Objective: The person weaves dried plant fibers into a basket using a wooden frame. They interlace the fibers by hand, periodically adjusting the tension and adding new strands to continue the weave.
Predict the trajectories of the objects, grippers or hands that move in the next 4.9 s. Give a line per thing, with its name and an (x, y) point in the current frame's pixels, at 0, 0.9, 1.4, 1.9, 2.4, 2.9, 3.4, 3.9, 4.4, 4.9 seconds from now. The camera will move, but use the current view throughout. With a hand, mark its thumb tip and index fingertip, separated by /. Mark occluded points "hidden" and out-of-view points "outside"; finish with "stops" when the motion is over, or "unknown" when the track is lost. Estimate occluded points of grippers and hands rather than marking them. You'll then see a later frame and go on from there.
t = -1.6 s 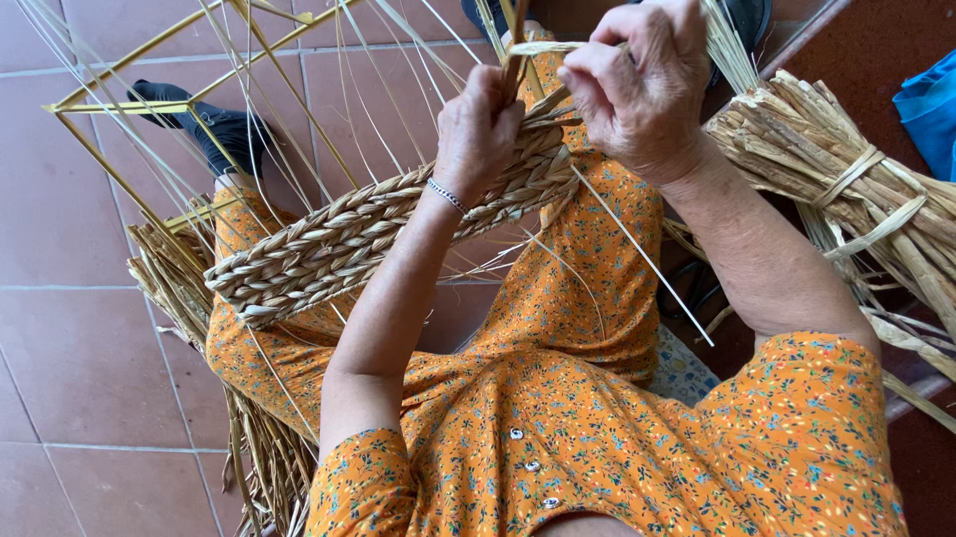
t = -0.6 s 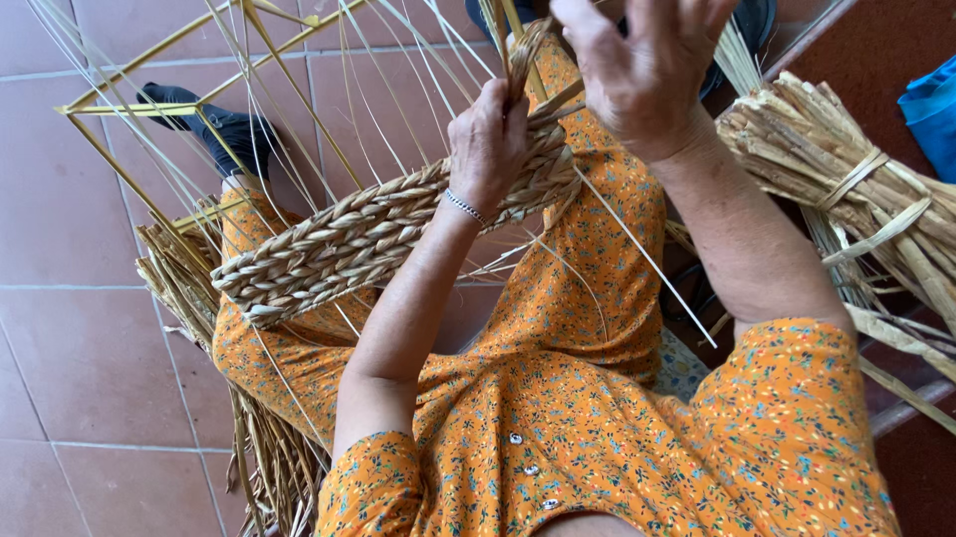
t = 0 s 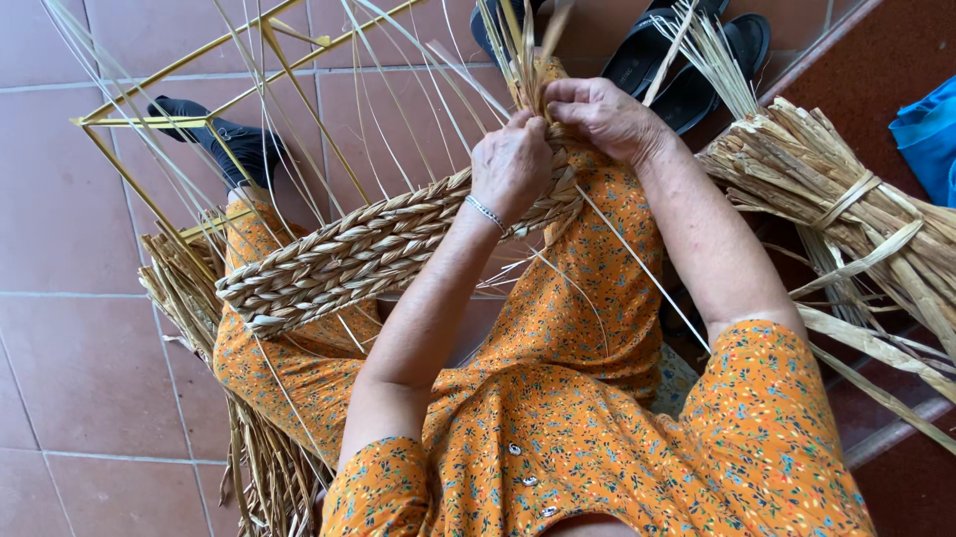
woven basket on yellow frame: (391, 242) (389, 239) (424, 238) (424, 238) (424, 238) (424, 238) (424, 238) (424, 238) (420, 239) (561, 271)
thin pale splint: hidden hidden hidden hidden (656, 58) (538, 21) (415, 51) (695, 238) (696, 262) (615, 237)
left hand: (540, 136)/(534, 135) (359, 243)/(364, 231) (395, 239)/(400, 228) (505, 154)/(512, 146) outside outside outside (533, 76)/(522, 55) (598, 96)/(583, 96) (597, 71)/(605, 50)
right hand: (548, 107)/(528, 102) (619, 44)/(605, 55) outside/(771, 1) (702, 74)/(708, 71) (683, 100)/(697, 90) (798, 37)/outside (612, 120)/(619, 46) (701, 142)/(692, 141) (747, 145)/(742, 142) (580, 160)/(581, 144)

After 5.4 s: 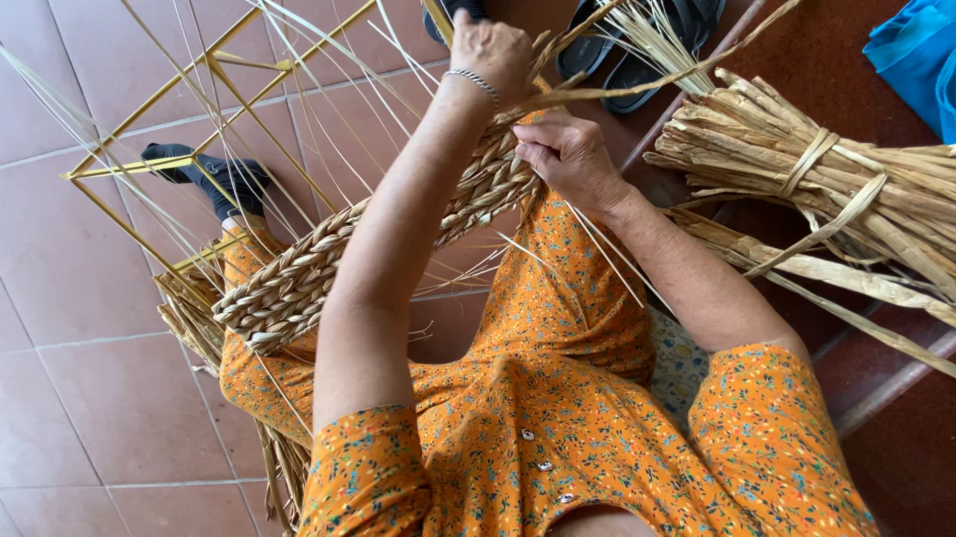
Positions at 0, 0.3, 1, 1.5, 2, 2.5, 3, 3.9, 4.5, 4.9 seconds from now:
woven basket on yellow frame: (448, 201) (428, 216) (359, 235) (336, 245) (332, 247) (328, 250) (333, 246) (349, 241) (380, 226) (365, 231)
thin pale splint: (597, 242) (585, 226) (582, 222) (577, 218) (577, 220) (574, 216) (574, 218) (588, 235) stops
left hand: (533, 87)/(513, 68) (521, 63)/(518, 60) (511, 167)/(519, 140) (483, 93)/(489, 64) (488, 108)/(491, 56) (491, 111)/(496, 65) (483, 74)/(491, 88) (484, 94)/(466, 80) (371, 154)/(326, 123) (322, 214)/(303, 197)
right hand: (519, 148)/(514, 131) (516, 128)/(525, 133) (507, 87)/(509, 87) (524, 69)/(504, 72) (517, 62)/(496, 85) (526, 55)/(500, 71) (534, 54)/(501, 62) (523, 96)/(514, 83) stops

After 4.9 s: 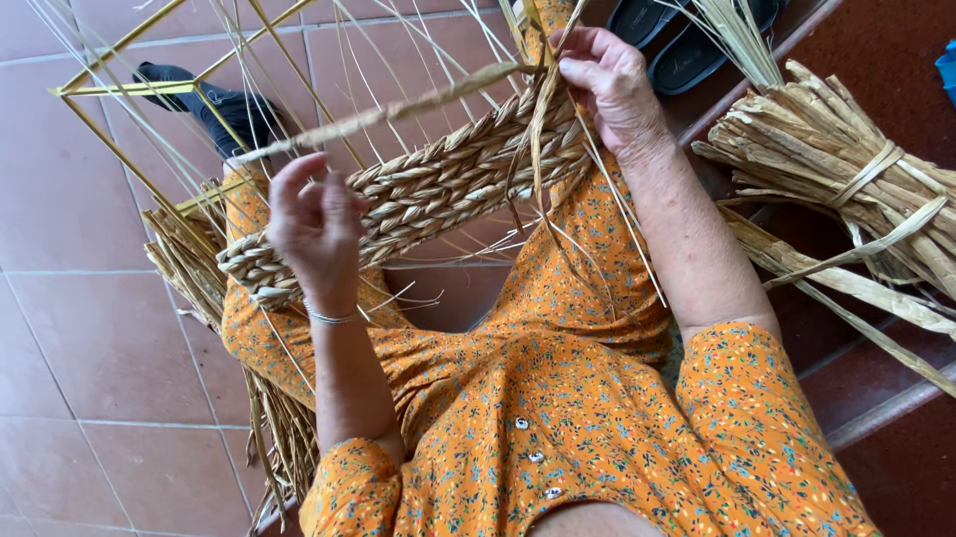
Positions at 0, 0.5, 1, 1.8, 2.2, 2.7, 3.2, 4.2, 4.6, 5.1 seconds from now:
woven basket on yellow frame: (403, 197) (375, 206) (348, 209) (378, 207) (384, 206) (389, 204) (386, 202) (408, 203) (406, 201) (396, 209)
flat dried fiber strand: hidden hidden hidden (856, 278) (830, 229) (737, 154) (749, 187) (445, 136) (431, 129) (401, 150)
left hand: (338, 167)/(319, 147) (510, 65)/(511, 39) (481, 85)/(472, 86) (499, 90)/(492, 86) (502, 93)/(494, 94) (496, 117)/(510, 88) (524, 58)/(508, 50) (341, 205)/(350, 210) (339, 186)/(316, 171) (540, 124)/(521, 41)
right hand: (566, 63)/(559, 39) (564, 68)/(560, 33) (698, 120)/(694, 122) (762, 179)/(763, 180) (692, 108)/(694, 111) (551, 60)/(543, 56) (536, 56)/(522, 49) (581, 44)/(581, 31) (599, 59)/(605, 45) (559, 219)/(549, 189)

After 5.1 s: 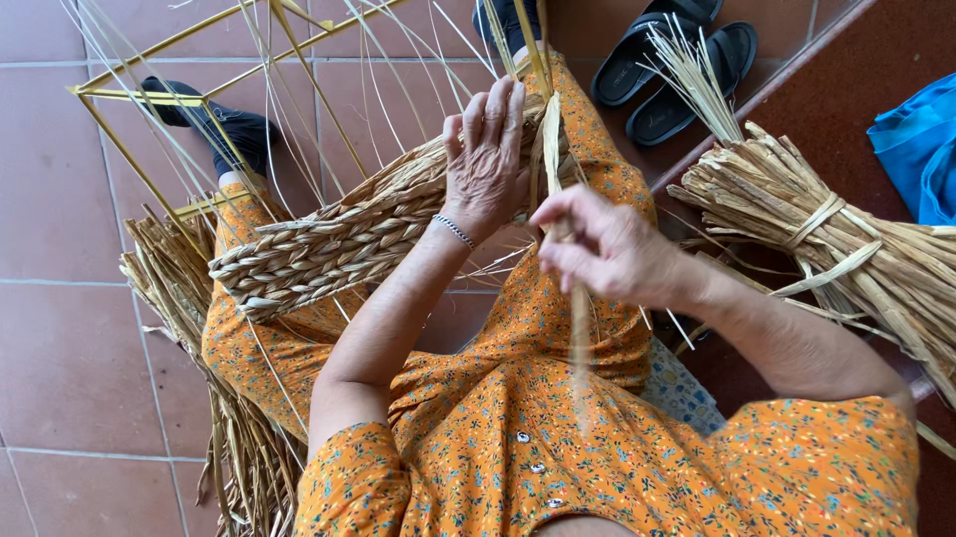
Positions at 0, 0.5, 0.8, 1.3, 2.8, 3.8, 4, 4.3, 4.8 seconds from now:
woven basket on yellow frame: (388, 231) (385, 224) (374, 233) (421, 221) (380, 227) (390, 222) (366, 232) (389, 226) (383, 225)
flat dried fiber strand: (400, 175) (397, 176) (397, 176) (478, 141) (482, 155) (410, 169) (471, 142) (411, 65) (444, 56)
left hand: (529, 162)/(516, 87) (560, 87)/(547, 76) (459, 79)/(461, 89) (486, 104)/(477, 63) (486, 144)/(472, 134) (474, 182)/(473, 172) (442, 149)/(448, 140) (521, 200)/(526, 174) (456, 75)/(463, 88)
right hand: (548, 246)/(539, 218) (547, 239)/(544, 209) (607, 74)/(605, 55) (532, 105)/(519, 59) (507, 107)/(518, 95) (529, 120)/(506, 96) (531, 139)/(504, 108) (512, 119)/(514, 103) (514, 112)/(507, 99)

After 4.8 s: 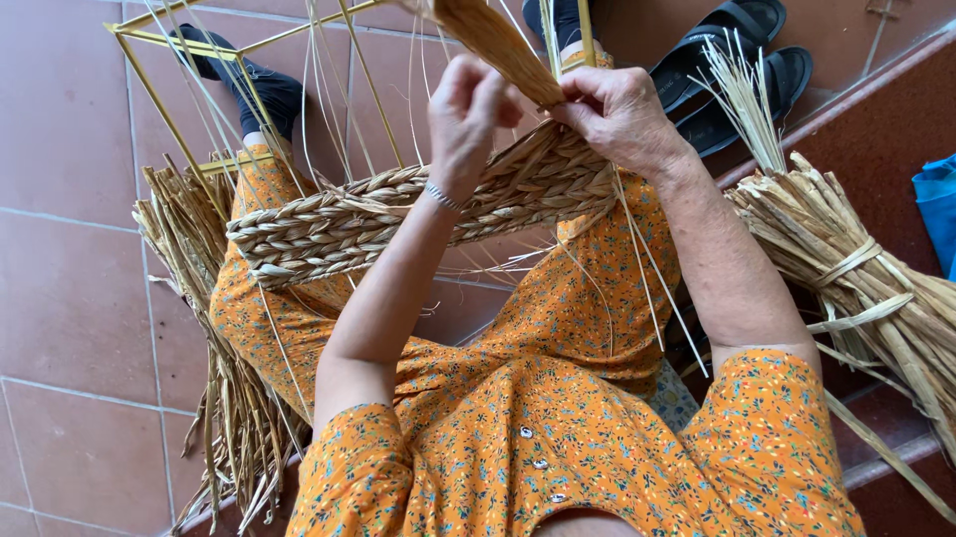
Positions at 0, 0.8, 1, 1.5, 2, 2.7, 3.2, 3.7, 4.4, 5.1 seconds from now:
woven basket on yellow frame: (403, 206) (388, 216) (393, 214) (402, 209) (411, 210) (406, 214) (388, 216) (392, 217) (447, 210) (441, 204)
flat dried fiber strand: (493, 42) (499, 209) (493, 225) (443, 161) (421, 100) (437, 120) (485, 154) hidden hidden hidden
left hand: (499, 62)/(503, 77) (472, 151)/(484, 142) (485, 174)/(476, 175) (488, 184)/(490, 165) (508, 166)/(522, 144) (515, 176)/(517, 165) (460, 153)/(472, 143) (463, 176)/(466, 164) (511, 94)/(499, 90) (454, 163)/(442, 131)
right hand: (552, 109)/(547, 94) (533, 112)/(544, 113) (533, 96)/(547, 99) (541, 121)/(524, 109) (535, 120)/(537, 114) (522, 122)/(519, 114) (522, 113)/(525, 77) (526, 129)/(512, 121) (524, 122)/(518, 119) (509, 135)/(509, 133)

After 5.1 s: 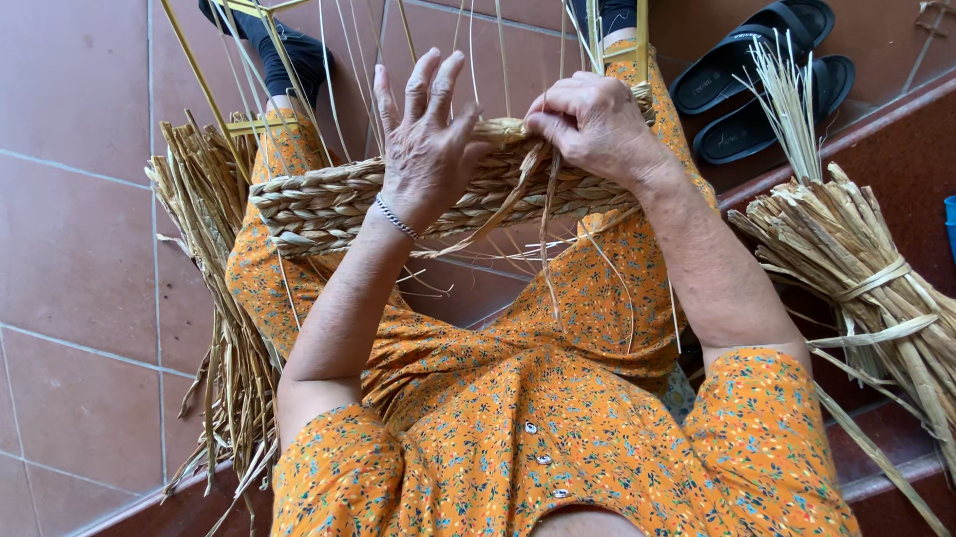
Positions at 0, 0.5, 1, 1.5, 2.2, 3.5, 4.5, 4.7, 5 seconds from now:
woven basket on yellow frame: (463, 186) (425, 192) (482, 187) (475, 194) (469, 194) (472, 197) (475, 188) (458, 180) (443, 181)
left hand: (480, 145)/(472, 111) (537, 197)/(503, 148) (479, 120)/(485, 102) (533, 90)/(512, 71) (482, 157)/(467, 104) (507, 99)/(499, 87) (472, 147)/(465, 137) (451, 145)/(454, 136) (418, 141)/(423, 137)
right hand: (539, 121)/(539, 119) (528, 101)/(532, 59) (531, 125)/(529, 109) (535, 106)/(533, 104) (525, 121)/(523, 122) (529, 122)/(524, 113) (494, 104)/(503, 106) (487, 117)/(497, 78) (743, 157)/(735, 159)

